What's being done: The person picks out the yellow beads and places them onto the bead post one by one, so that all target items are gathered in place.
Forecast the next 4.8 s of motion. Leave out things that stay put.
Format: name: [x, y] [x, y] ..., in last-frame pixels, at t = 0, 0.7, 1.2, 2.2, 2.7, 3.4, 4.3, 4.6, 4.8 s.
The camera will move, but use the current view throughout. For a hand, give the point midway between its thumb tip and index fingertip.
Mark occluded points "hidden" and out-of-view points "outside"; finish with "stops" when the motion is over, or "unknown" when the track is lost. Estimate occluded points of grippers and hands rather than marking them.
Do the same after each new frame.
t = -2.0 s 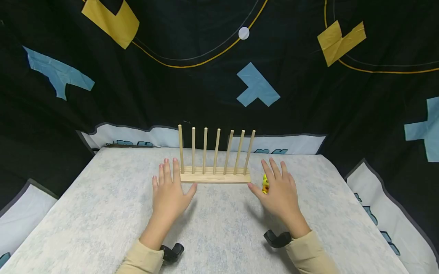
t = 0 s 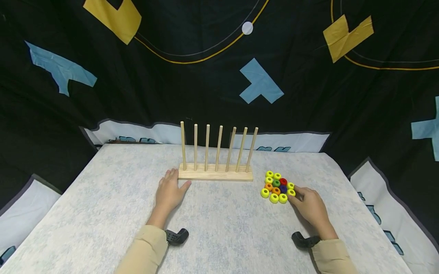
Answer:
yellow bead: [292, 193] [292, 191] [292, 188] [252, 173] [220, 166] [197, 152] [186, 123] [184, 119] [182, 116]
right hand: [286, 190] [285, 190] [284, 186] [244, 172] [213, 168] [190, 155] [181, 124] [178, 120] [176, 119]

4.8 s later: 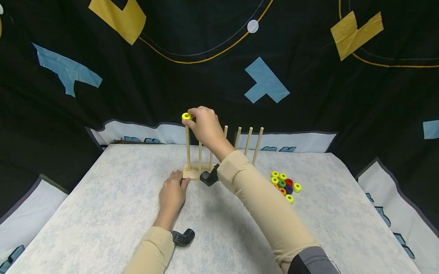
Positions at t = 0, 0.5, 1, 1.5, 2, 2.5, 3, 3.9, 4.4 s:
yellow bead: [187, 116] [186, 122] [187, 124] [187, 126] [186, 129] [189, 169] stops
right hand: [180, 119] [180, 125] [180, 128] [181, 130] [181, 131] [182, 125] [188, 133] [210, 161] [238, 174]

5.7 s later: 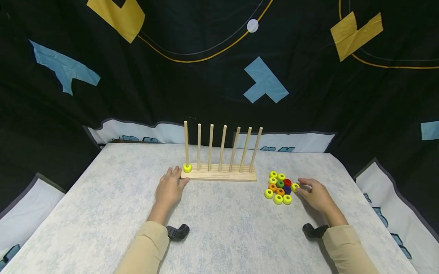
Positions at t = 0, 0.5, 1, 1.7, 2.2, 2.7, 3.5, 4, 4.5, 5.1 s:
yellow bead: [295, 186] [295, 187] [297, 184] [282, 174] [263, 174] [242, 174] [211, 161] [196, 140] [190, 121] [185, 119]
right hand: [290, 184] [288, 185] [289, 183] [275, 174] [256, 173] [236, 173] [205, 161] [191, 140] [185, 122] [180, 120]

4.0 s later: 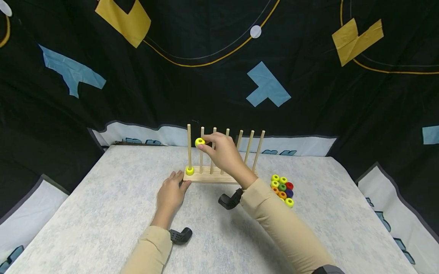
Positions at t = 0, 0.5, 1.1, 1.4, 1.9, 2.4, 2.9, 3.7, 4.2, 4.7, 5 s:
yellow bead: [200, 142] [193, 124] [188, 122] [189, 122] [189, 127] [190, 167] stops
right hand: [195, 142] [188, 125] [184, 122] [184, 123] [184, 126] [185, 125] [187, 128] [192, 155] [207, 171] [234, 177] [254, 174]

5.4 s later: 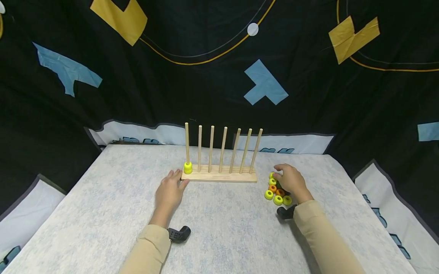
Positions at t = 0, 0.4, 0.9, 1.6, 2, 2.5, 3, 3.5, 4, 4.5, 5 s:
yellow bead: [272, 176] [272, 175] [271, 172] [267, 170] [256, 170] [232, 168] [208, 156] [193, 136] [190, 122] [188, 122] [187, 122]
right hand: [267, 170] [267, 170] [265, 172] [260, 170] [248, 170] [224, 170] [202, 158] [187, 137] [184, 122] [182, 122] [181, 122]

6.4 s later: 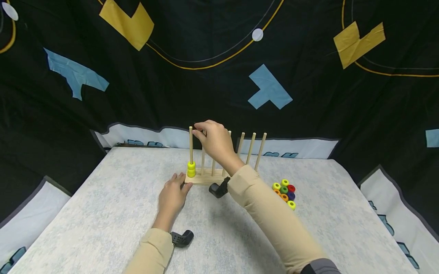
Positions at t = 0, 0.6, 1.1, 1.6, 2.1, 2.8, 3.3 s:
right hand: [189, 129] [195, 151] [208, 174] [249, 177] [281, 178] [278, 178] [277, 178]

